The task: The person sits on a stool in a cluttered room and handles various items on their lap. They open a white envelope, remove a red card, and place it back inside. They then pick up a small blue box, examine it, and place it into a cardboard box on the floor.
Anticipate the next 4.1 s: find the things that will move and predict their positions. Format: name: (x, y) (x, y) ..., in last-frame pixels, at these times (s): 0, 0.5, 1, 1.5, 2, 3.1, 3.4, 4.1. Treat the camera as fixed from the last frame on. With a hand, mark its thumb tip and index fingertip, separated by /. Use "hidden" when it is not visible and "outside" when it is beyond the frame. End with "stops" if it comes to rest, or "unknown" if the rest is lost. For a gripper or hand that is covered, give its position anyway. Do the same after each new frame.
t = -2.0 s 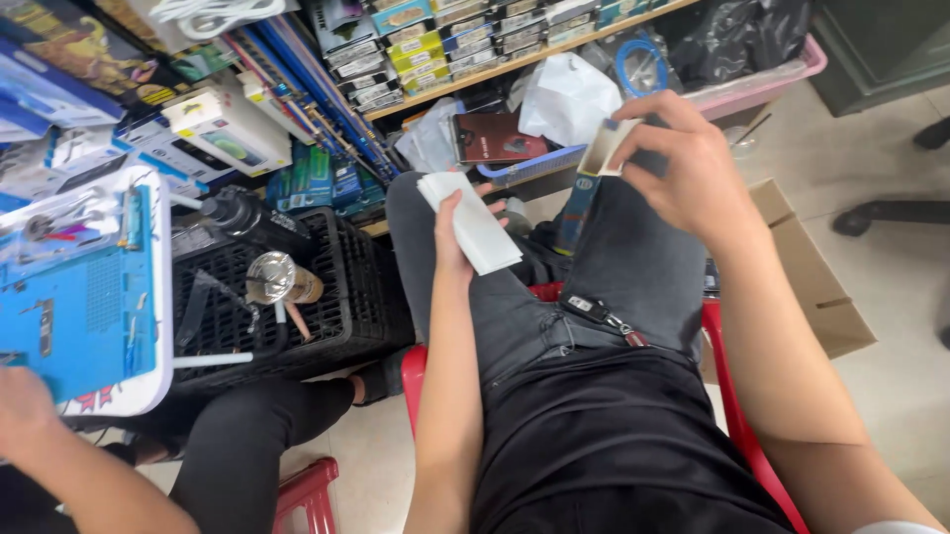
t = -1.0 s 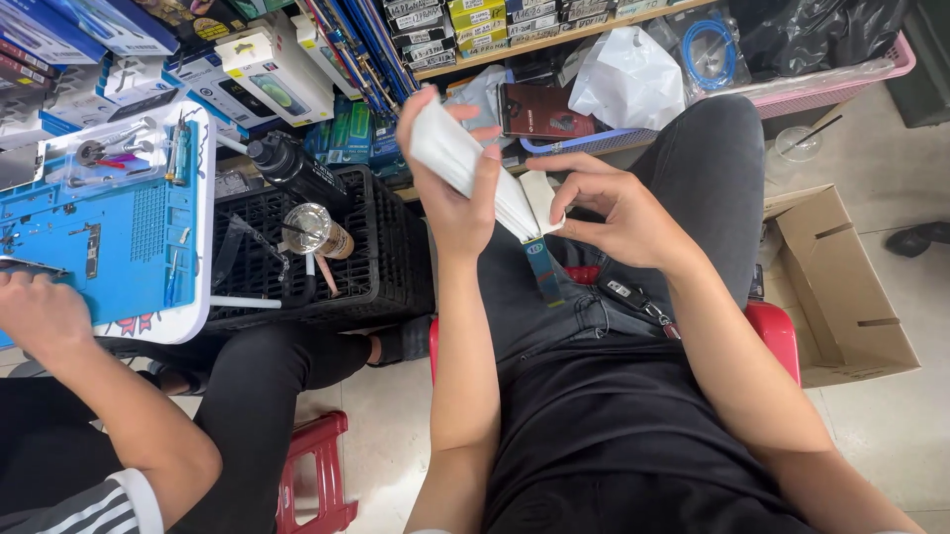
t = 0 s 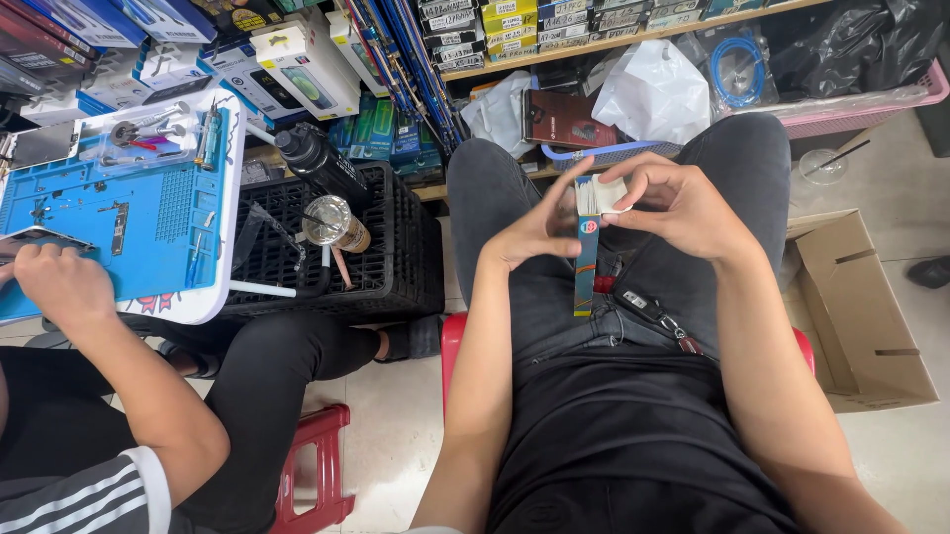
blue printed box: (588, 248) (594, 205) (587, 202) (578, 190) (572, 177) (542, 131) (471, 77) (440, 10)
left hand: (597, 266)/(598, 161) (617, 246)/(572, 170) (613, 243)/(570, 163) (605, 233)/(572, 151) (591, 219)/(563, 150) (522, 157)/(511, 159) (453, 111)/(447, 113) (422, 30)/(418, 55)
right hand: (608, 221)/(615, 209) (634, 156)/(619, 140) (611, 173)/(606, 157) (609, 166)/(594, 134) (594, 173)/(586, 142) (572, 134)/(591, 99) (575, 140)/(568, 137) (559, 164)/(551, 160)

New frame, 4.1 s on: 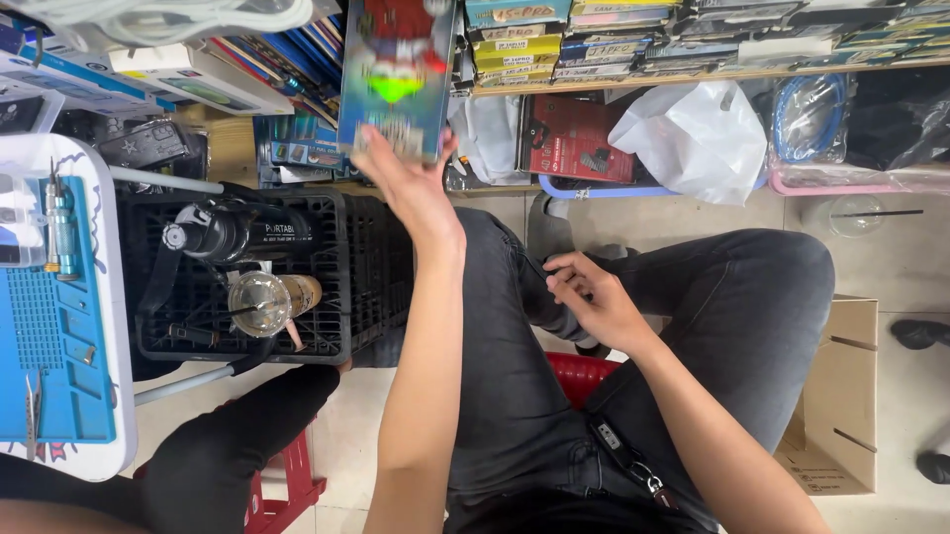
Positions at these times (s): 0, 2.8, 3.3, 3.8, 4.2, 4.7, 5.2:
black anti-static screen protector box: hidden hidden (746, 358) (732, 343) (736, 334) (773, 354) (872, 410)
left hand: (366, 135)/(365, 126) (545, 204)/(535, 194) (546, 211)/(538, 203) (552, 200)/(544, 195) (555, 201)/(547, 196) (550, 211)/(541, 209) (579, 271)/(579, 261)

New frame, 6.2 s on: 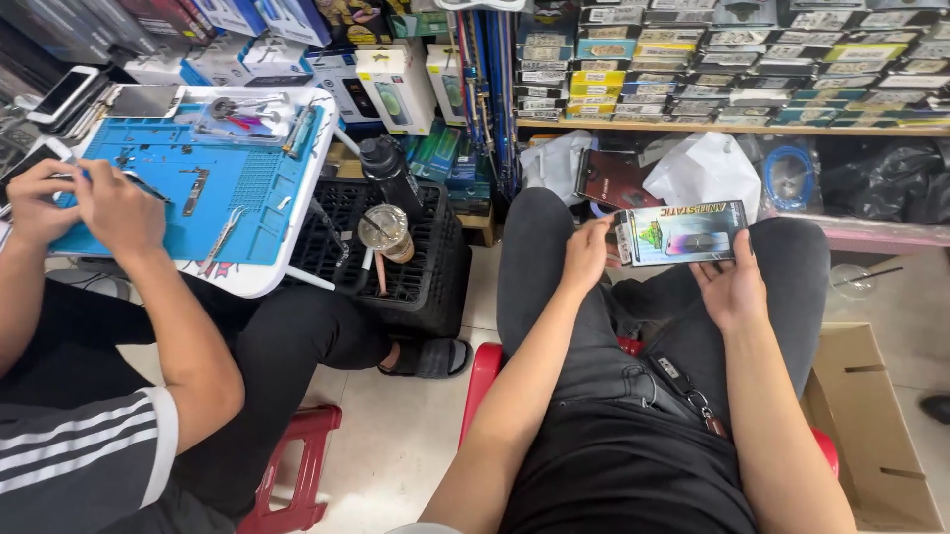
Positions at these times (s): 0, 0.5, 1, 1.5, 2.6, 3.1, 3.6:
black anti-static screen protector box: (681, 233) (676, 232) (671, 225) (674, 213) (932, 313) hidden hidden
white screen protector sleeve: hidden hidden hidden hidden (645, 238) (629, 220) (629, 220)
left hand: (603, 223)/(611, 219) (620, 224)/(627, 199) (605, 228)/(622, 226) (614, 229)/(627, 223) (617, 224)/(607, 210) (600, 215)/(595, 206) (602, 214)/(595, 209)
right hand: (746, 230)/(740, 226) (732, 237)/(722, 234) (684, 224)/(720, 228) (678, 224)/(742, 212) outside (815, 442)/(802, 434) unknown

